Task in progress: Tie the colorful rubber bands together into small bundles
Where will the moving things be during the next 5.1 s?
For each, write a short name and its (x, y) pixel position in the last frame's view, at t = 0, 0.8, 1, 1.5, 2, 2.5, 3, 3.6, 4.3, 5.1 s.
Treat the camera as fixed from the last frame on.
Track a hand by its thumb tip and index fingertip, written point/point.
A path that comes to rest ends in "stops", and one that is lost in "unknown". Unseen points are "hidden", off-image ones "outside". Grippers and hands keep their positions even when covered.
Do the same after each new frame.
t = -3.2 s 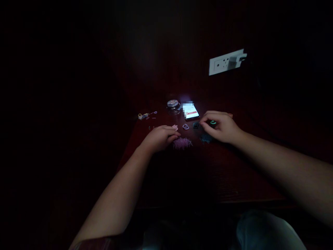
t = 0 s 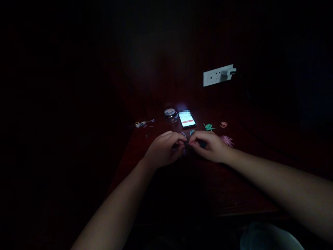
small pale rubber band: (187, 144) (187, 143) (188, 143) (188, 145) (189, 145) (190, 145) (189, 147) (194, 143) (212, 125) hidden
left hand: (184, 147)/(186, 142) (182, 146)/(183, 143) (184, 147)/(186, 141) (184, 146)/(184, 147) (183, 147)/(183, 147) (187, 151)/(186, 145) (184, 148)/(184, 148) (176, 142)/(176, 143) (146, 139)/(144, 138) (139, 138)/(141, 136)
right hand: (191, 145)/(191, 146) (192, 144)/(193, 146) (192, 145)/(193, 146) (192, 145)/(193, 148) (193, 146)/(194, 149) (195, 146)/(198, 149) (194, 147)/(198, 150) (197, 143)/(201, 147) (216, 125)/(215, 128) (229, 138)/(231, 140)

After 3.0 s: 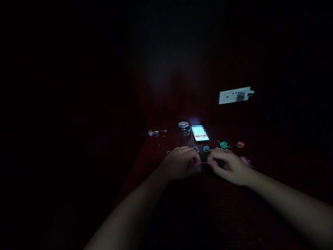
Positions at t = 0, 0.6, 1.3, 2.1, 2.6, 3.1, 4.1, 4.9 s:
small pale rubber band: (204, 163) (209, 160) (228, 144) hidden hidden hidden hidden hidden
small blue rubber band: hidden hidden hidden hidden (159, 145) (197, 153) (203, 160) (202, 160)
left hand: (199, 164)/(198, 163) (190, 156)/(190, 157) (158, 148)/(156, 147) (152, 147)/(154, 144) (158, 146)/(158, 147) (194, 154)/(194, 153) (199, 159)/(199, 162) (201, 159)/(199, 161)
right hand: (210, 164)/(214, 169) (212, 161)/(217, 165) (233, 145)/(232, 148) (246, 160)/(249, 163) (245, 151)/(245, 152) (203, 159)/(202, 151) (207, 160)/(210, 167) (207, 162)/(206, 163)

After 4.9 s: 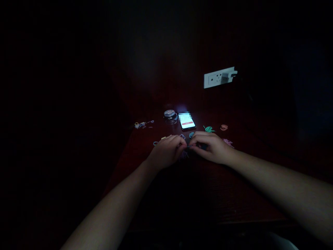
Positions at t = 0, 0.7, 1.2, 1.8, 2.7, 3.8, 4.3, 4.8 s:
small blue rubber band: (187, 147) (188, 146) (189, 146) (190, 144) (189, 147) (189, 147) (189, 147) (201, 147)
right hand: (192, 148)/(191, 149) (193, 147)/(193, 149) (194, 146)/(195, 149) (195, 144)/(197, 147) (194, 147)/(195, 150) (193, 147)/(194, 150) (195, 147)/(197, 150) (202, 147)/(205, 148)

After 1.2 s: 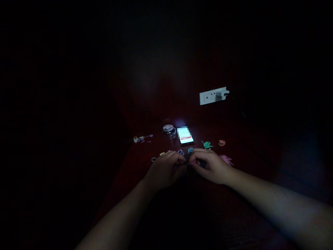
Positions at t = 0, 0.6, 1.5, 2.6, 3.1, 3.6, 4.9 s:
small blue rubber band: (187, 163) (189, 161) (188, 164) (187, 165) (188, 164) (200, 164) hidden
left hand: (185, 166)/(185, 164) (178, 162)/(177, 164) (184, 166)/(184, 165) (184, 167)/(184, 167) (182, 166)/(182, 165) (179, 161)/(179, 162) (161, 152)/(164, 155)
right hand: (192, 164)/(193, 167) (193, 161)/(195, 165) (192, 164)/(194, 168) (191, 165)/(192, 167) (194, 164)/(195, 167) (201, 164)/(203, 165) (202, 175)/(204, 175)

